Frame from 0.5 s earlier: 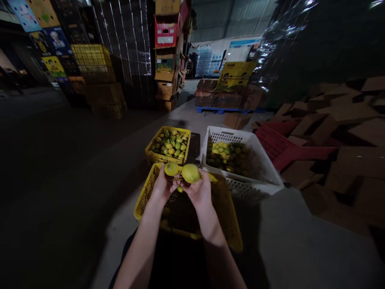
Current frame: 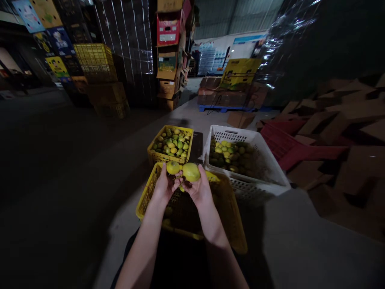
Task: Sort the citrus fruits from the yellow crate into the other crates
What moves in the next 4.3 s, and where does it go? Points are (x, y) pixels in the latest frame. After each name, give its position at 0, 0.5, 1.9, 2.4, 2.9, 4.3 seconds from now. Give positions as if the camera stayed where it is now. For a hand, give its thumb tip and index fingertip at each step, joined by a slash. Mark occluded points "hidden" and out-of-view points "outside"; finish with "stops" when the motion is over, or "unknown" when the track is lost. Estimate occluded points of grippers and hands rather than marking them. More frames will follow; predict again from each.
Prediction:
small yellow citrus fruit: (173, 168) (174, 163) (174, 166) (174, 162) (176, 164) (165, 172)
large yellow-green citrus fruit: (191, 172) (197, 166) (198, 165) (198, 164) (197, 168) (197, 172)
left hand: (165, 160)/(178, 167) (182, 168)/(169, 160) (180, 169)/(173, 159) (167, 164)/(170, 160) (172, 164)/(177, 162) (163, 162)/(172, 162)
right hand: (199, 163)/(185, 169) (187, 171)/(205, 161) (192, 171)/(204, 159) (208, 167)/(206, 165) (203, 166)/(200, 164) (206, 166)/(197, 166)

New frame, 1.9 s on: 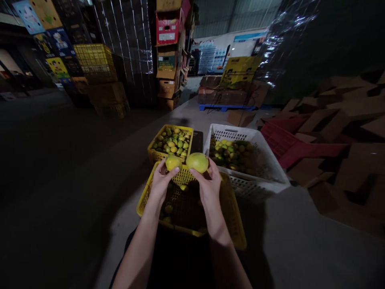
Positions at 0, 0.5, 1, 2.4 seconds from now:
small yellow citrus fruit: (174, 164) (174, 161) (176, 162) (165, 170)
left hand: (179, 167)/(172, 157) (167, 162)/(170, 158) (172, 162)/(177, 161) (162, 160)/(172, 160)
right hand: (191, 169)/(203, 157) (207, 165)/(205, 162) (202, 164)/(199, 162) (205, 164)/(196, 164)

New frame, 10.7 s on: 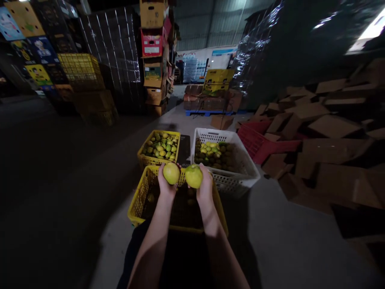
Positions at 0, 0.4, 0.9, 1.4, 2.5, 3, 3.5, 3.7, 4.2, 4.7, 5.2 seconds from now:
half-green, half-yellow citrus fruit: (171, 173) (167, 175) (164, 176) (163, 176) (171, 167) (178, 168) (171, 166) (169, 166) (164, 168) (163, 170) (163, 181)
large yellow citrus fruit with a green patch: hidden (185, 177) (181, 176) (181, 179) (187, 169) (196, 169) (189, 172) (186, 170) (182, 173) (182, 173) (189, 179)
left hand: (164, 163)/(172, 162) (160, 163)/(167, 164) (158, 163)/(164, 164) (155, 161)/(159, 165) (172, 162)/(167, 160) (185, 177)/(178, 165) unknown

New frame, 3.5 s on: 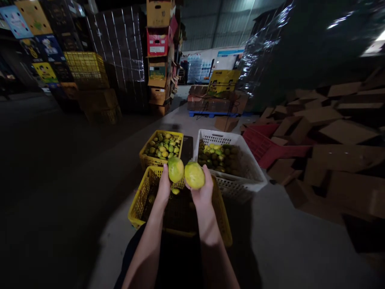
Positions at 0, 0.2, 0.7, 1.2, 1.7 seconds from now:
half-green, half-yellow citrus fruit: (175, 169) (173, 168) (168, 170) (166, 171) (167, 184)
large yellow citrus fruit with a green patch: (194, 175) (191, 173) (187, 176) (187, 176) (194, 183)
right hand: (203, 164)/(197, 169) (203, 164)/(195, 167) (195, 164)/(189, 166) (192, 164)/(184, 167) (198, 167)/(189, 173)

